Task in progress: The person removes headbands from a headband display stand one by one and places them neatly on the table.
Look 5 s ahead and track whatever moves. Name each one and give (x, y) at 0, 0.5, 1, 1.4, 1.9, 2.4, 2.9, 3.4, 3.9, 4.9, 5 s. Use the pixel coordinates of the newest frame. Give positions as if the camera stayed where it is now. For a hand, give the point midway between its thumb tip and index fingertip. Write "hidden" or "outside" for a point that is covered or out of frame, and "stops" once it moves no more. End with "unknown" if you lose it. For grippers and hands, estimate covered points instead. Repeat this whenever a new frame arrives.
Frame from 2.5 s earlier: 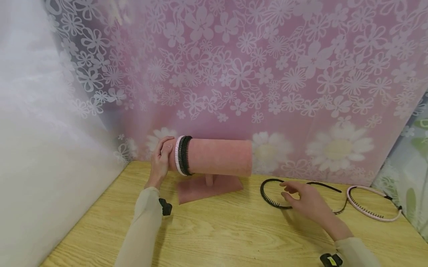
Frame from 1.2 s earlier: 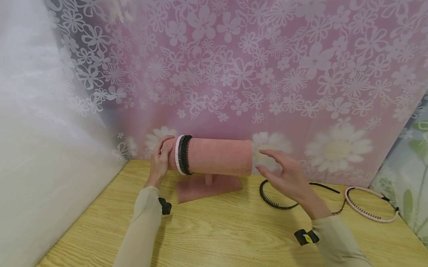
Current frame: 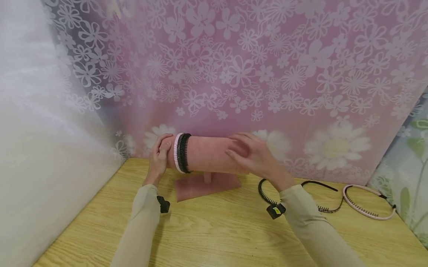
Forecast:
black toothed headband: (184, 153) (184, 153) (184, 153) (184, 153) (184, 153) (184, 153) (184, 153) (189, 152) (189, 153) (193, 153) (193, 153)
right hand: (232, 146) (219, 143) (209, 140) (200, 139) (196, 138) (190, 141) (189, 143) (193, 141) (194, 144) (197, 144) (197, 144)

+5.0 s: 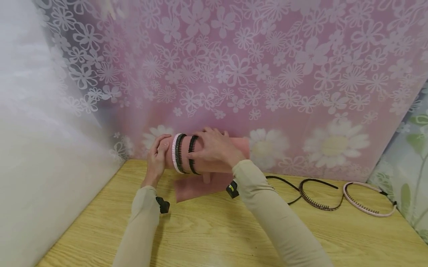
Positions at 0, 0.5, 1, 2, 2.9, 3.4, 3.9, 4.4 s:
black toothed headband: (191, 154) (195, 154) (200, 154) (209, 155) (218, 155) (225, 155) (229, 156) (234, 156)
right hand: (195, 144) (200, 145) (204, 145) (213, 145) (221, 146) (229, 147) (232, 148) (237, 148)

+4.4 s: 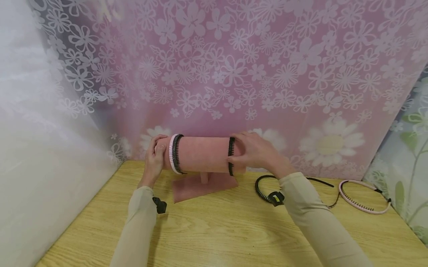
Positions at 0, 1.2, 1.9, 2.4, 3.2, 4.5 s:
black toothed headband: (231, 156) (242, 155) (243, 153) (248, 151) (267, 154) (298, 178)
right hand: (233, 148) (242, 147) (247, 154) (252, 155) (274, 167) (306, 190)

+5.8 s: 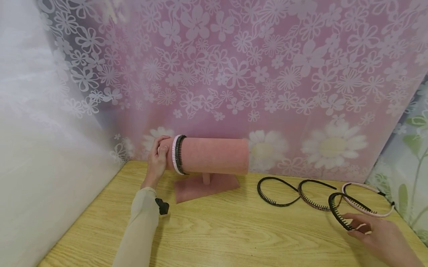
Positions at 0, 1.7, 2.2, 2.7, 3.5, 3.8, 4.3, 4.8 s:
black toothed headband: (340, 211) hidden hidden (383, 239) stops

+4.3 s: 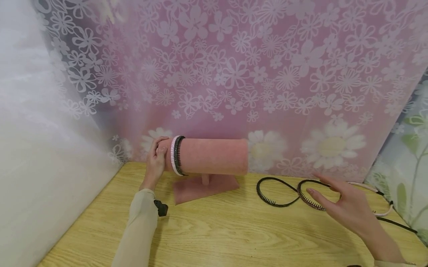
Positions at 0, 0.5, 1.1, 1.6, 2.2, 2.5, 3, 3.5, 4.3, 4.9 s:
right hand: (313, 182) (293, 171) (271, 163) (253, 158) (232, 155) (221, 154) (206, 152) (196, 152) (185, 151) (183, 151)

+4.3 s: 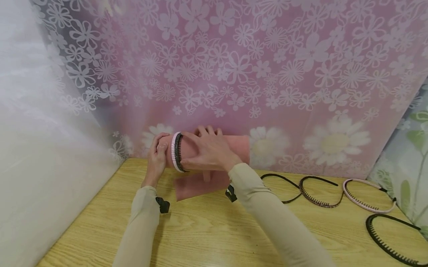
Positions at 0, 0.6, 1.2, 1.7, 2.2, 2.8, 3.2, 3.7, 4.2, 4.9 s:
dark olive toothed headband: (178, 152) (178, 152) (182, 151) (183, 151) (185, 151) (185, 152) (186, 151) (191, 152) (196, 152) (204, 154)
right hand: (187, 147) (184, 148) (186, 143) (188, 143) (189, 145) (188, 146) (190, 145) (195, 146) (200, 147) (208, 149)

